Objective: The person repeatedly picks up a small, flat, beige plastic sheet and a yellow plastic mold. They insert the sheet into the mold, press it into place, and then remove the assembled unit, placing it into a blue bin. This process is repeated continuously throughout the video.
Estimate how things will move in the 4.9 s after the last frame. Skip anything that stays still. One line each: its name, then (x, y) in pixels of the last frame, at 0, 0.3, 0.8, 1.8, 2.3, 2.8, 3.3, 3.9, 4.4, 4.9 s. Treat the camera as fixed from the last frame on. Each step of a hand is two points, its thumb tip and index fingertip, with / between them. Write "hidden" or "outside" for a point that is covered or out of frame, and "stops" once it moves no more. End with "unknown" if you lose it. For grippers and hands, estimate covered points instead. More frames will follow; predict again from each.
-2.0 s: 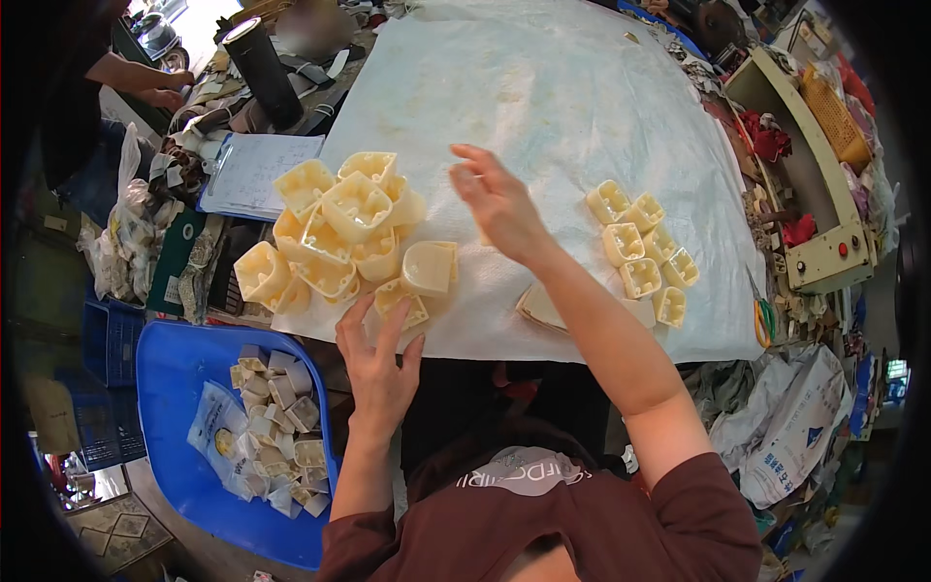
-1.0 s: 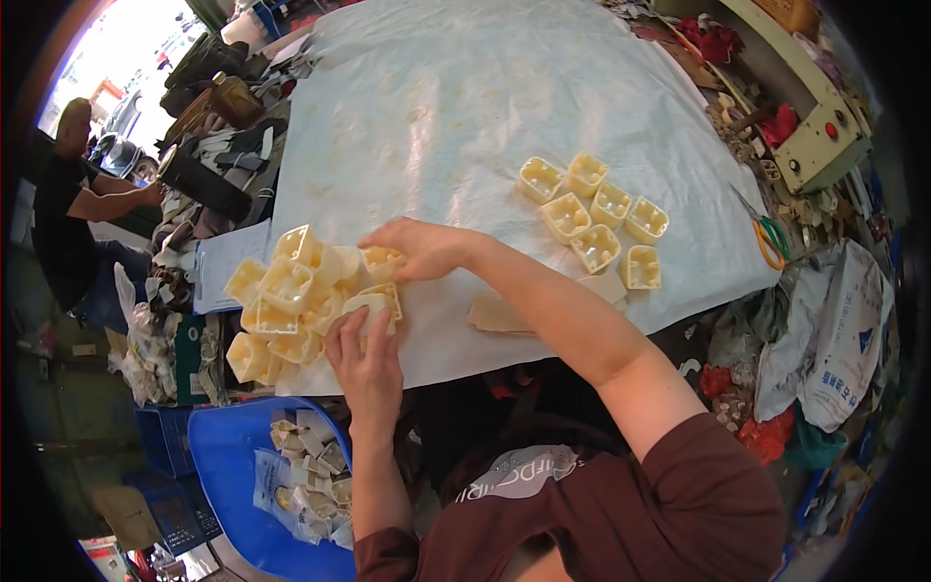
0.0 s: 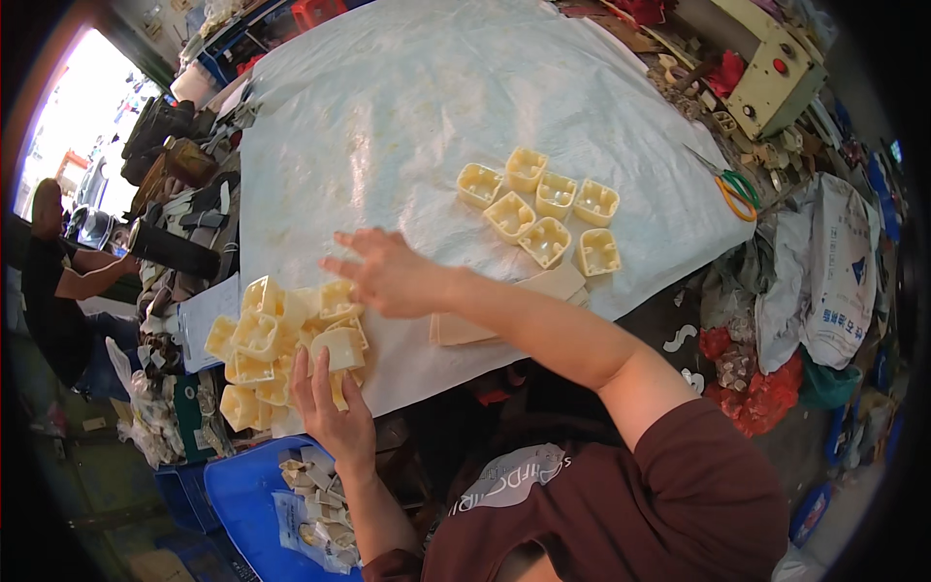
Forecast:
bunch of yellow plastic molds: (511, 215) (511, 215) (508, 212) (454, 172) (329, 406) (362, 383) (357, 391) (363, 322) (322, 307) (346, 313)
bunch of yellow plastic molds: (556, 194) (527, 172) (531, 165) (605, 162) (664, 129) (546, 188) (375, 290) stops
left hand: (343, 381)/(321, 350) (431, 302)/(426, 259) (518, 240)/(498, 199) (432, 185)/(419, 159) (349, 432)/(304, 398) (386, 396)/(330, 375) (383, 404)/(327, 388) (342, 373)/(318, 343) (342, 382)/(316, 349) (340, 419)/(315, 402)
right hand: (354, 296)/(330, 263) (517, 195)/(513, 156) (530, 185)/(533, 166) (614, 134)/(598, 127) (684, 97)/(657, 103) (339, 307)/(335, 281) (413, 405)/(359, 368) (414, 340)/(375, 298) (338, 362)/(322, 284) (551, 280)/(548, 263)

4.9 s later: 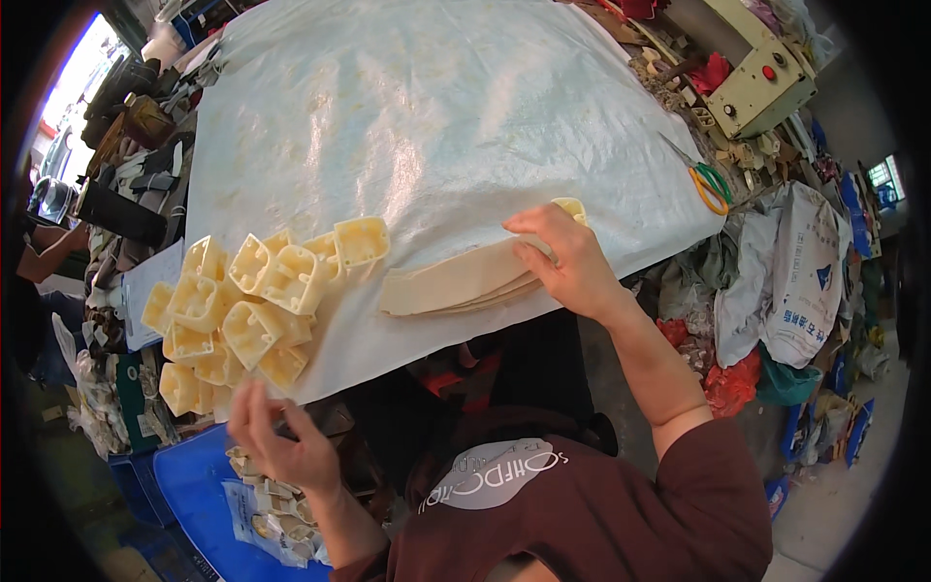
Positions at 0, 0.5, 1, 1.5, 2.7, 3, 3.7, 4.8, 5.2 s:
yellow plastic mold: (569, 211) (569, 211) (569, 211) (569, 211) (571, 225) (566, 191) (432, 415) (451, 405) (454, 406)
beige plastic sheet: hidden (521, 253) (502, 268) (418, 303) (668, 256) (649, 281) (484, 423) (489, 398) (493, 395)
stack of beige plastic sheets: (465, 281) (453, 284) (484, 285) (457, 300) stops
left hand: (284, 402)/(256, 381) (432, 334)/(421, 291) (419, 346)/(408, 293) (428, 360)/(427, 341) (552, 243)/(579, 216) (551, 204)/(551, 163) (443, 421)/(431, 398) (458, 425)/(454, 389) (470, 426)/(459, 396)
right hand: (519, 250)/(517, 232) (465, 310)/(457, 295) (462, 342)/(445, 322) (439, 311)/(446, 304) (694, 251)/(681, 245) (662, 287)/(656, 281) (476, 427)/(483, 415) (476, 407)/(490, 399) (476, 402)/(494, 392)

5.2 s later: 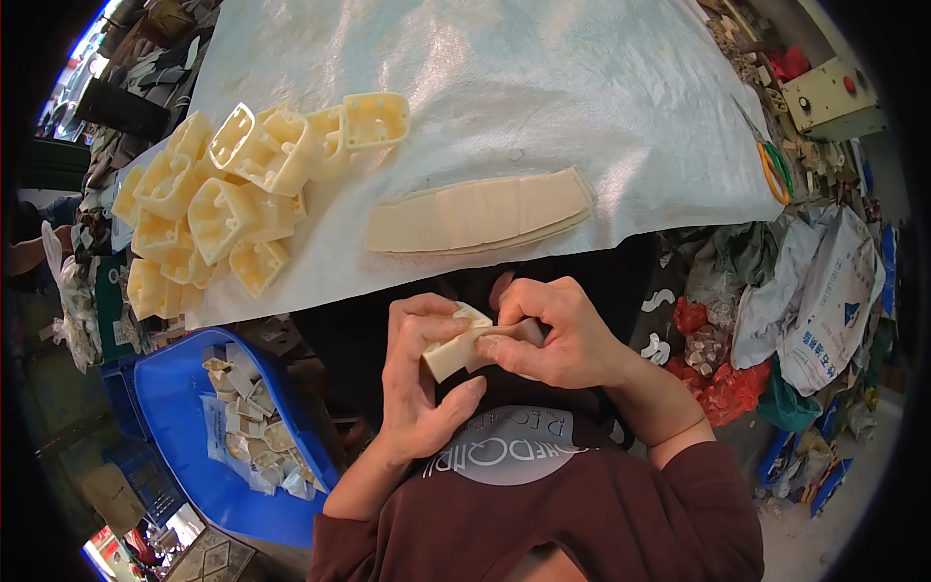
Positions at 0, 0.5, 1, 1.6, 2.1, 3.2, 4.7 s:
yellow plastic mold: (457, 343) (443, 326) (448, 344) (471, 363) (471, 349) (482, 339) (504, 315)
beige plastic sheet: (509, 338) (491, 337) (539, 310) (527, 303) (557, 282) (529, 303) (526, 286)
left hand: (472, 373)/(464, 332) (469, 360)/(455, 323) (471, 400)/(454, 364) (471, 425)/(459, 397) (494, 397)/(463, 359) (517, 393)/(479, 312) (499, 388)/(450, 234)
right hand: (486, 344)/(511, 334) (468, 429)/(456, 370) (549, 330)/(522, 274) (517, 313)/(493, 297) (539, 318)/(507, 293) (516, 313)/(533, 300) (512, 386)/(459, 257)

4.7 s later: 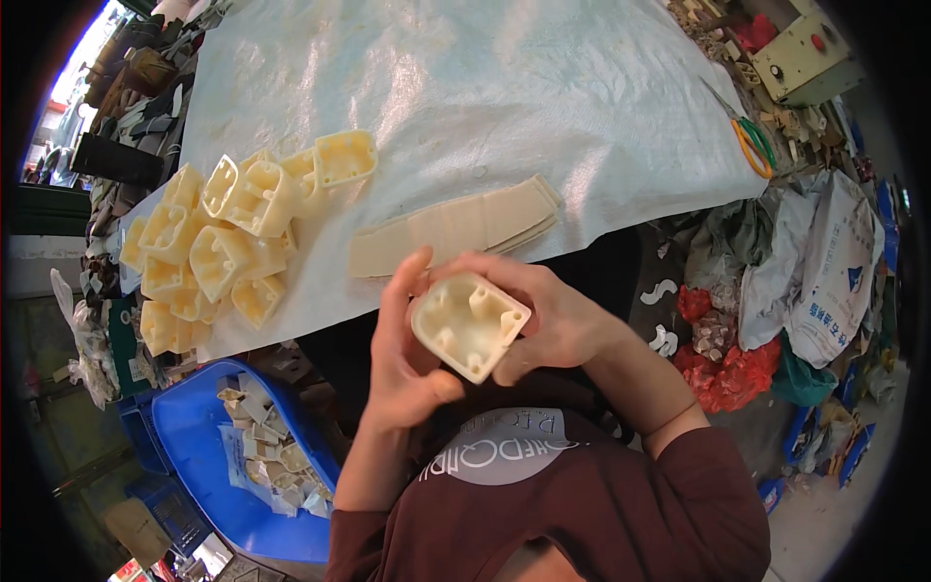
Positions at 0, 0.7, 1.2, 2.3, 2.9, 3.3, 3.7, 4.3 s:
yellow plastic mold: (468, 324) (447, 314) (447, 321) (455, 359) (447, 345) (454, 288) (465, 302) (447, 310)
beige plastic sheet: (495, 295) (473, 284) (478, 303) hidden (468, 311) (482, 291) (488, 286) (423, 310)
left hand: (472, 392)/(425, 254) (448, 351)/(417, 263) (424, 327)/(429, 262) (416, 303)/(434, 256) (387, 316)/(415, 250) (431, 343)/(399, 255) (468, 338)/(442, 249) (451, 327)/(433, 263)
right hand: (488, 390)/(431, 274) (466, 336)/(440, 264) (445, 384)/(443, 269) (450, 325)/(429, 315) (464, 353)/(436, 283) (458, 343)/(446, 241) (476, 336)/(470, 248) (471, 325)/(444, 269)

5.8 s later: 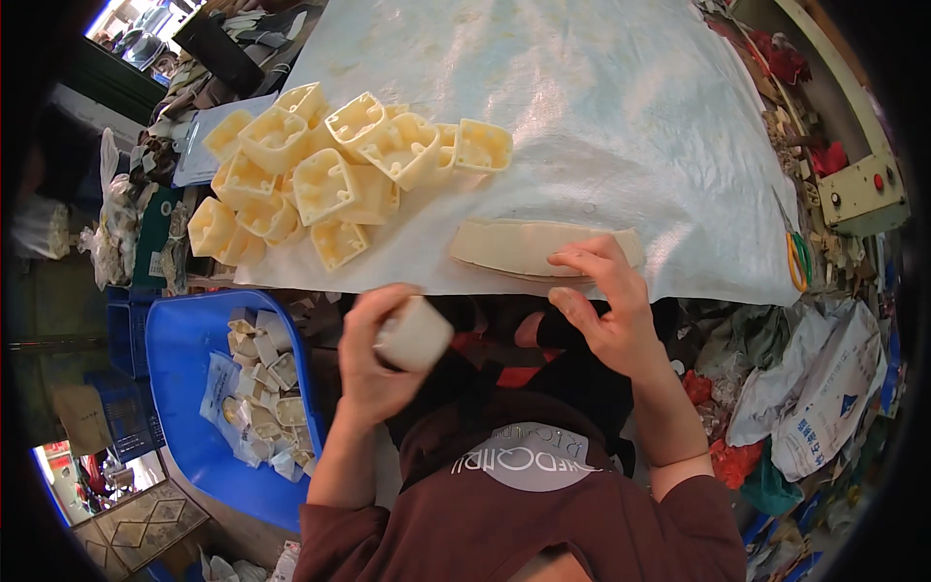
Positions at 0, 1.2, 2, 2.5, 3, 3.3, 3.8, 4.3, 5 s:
yellow plastic mold: (483, 147) (483, 147) (483, 147) (483, 147) (500, 143) (525, 166) (589, 202) (558, 294) (509, 325)
beige plastic sheet: (535, 244) (497, 241) (517, 228) (745, 248) (723, 260) (728, 266) (697, 293) (610, 324) (570, 353)
left hand: (423, 342)/(391, 289) (454, 301)/(467, 278) (487, 297)/(516, 271) (490, 257)/(520, 225) (467, 171)/(503, 148) (495, 183)/(521, 138) (582, 173)/(578, 167) (549, 305)/(541, 244) (516, 350)/(518, 302)
right hand: (554, 300)/(561, 260) (536, 265)/(536, 252) (576, 219)/(571, 217) (797, 224)/(775, 196) (771, 246)/(757, 224) (772, 255)/(761, 242) (715, 323)/(716, 304) (639, 332)/(632, 313) (579, 366)/(587, 350)

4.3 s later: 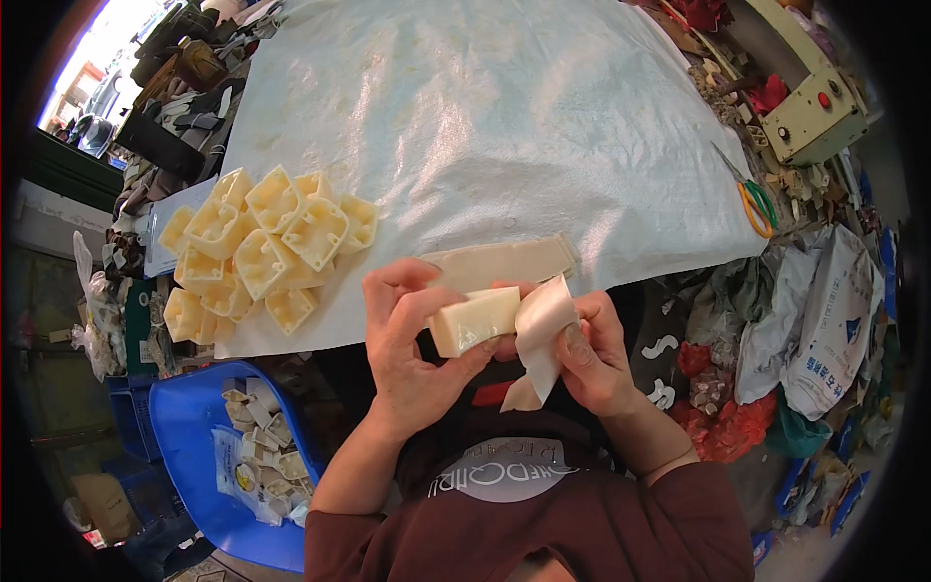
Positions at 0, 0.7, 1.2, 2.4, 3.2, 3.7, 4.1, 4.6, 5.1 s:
yellow plastic mold: (474, 320) (443, 356) (454, 366) (456, 363) (462, 392) (463, 359) (467, 379) (470, 361) (478, 379)
beige plastic sheet: (541, 335) (506, 371) (499, 377) (503, 375) (527, 336) (538, 328) (536, 323) (542, 332) (525, 337)
left hand: (476, 330)/(446, 279) (459, 377)/(446, 333) (465, 386)/(463, 351) (480, 400)/(465, 365) (471, 448)/(461, 419) (495, 400)/(461, 358) (491, 421)/(464, 369) (503, 408)/(452, 346) (497, 438)/(469, 367)
right hand: (563, 339)/(555, 321) (513, 383)/(517, 366) (489, 386)/(506, 372) (464, 460)/(456, 395) (514, 352)/(496, 328) (505, 351)/(488, 322) (518, 352)/(498, 328) (530, 351)/(515, 331) (511, 352)/(525, 341)

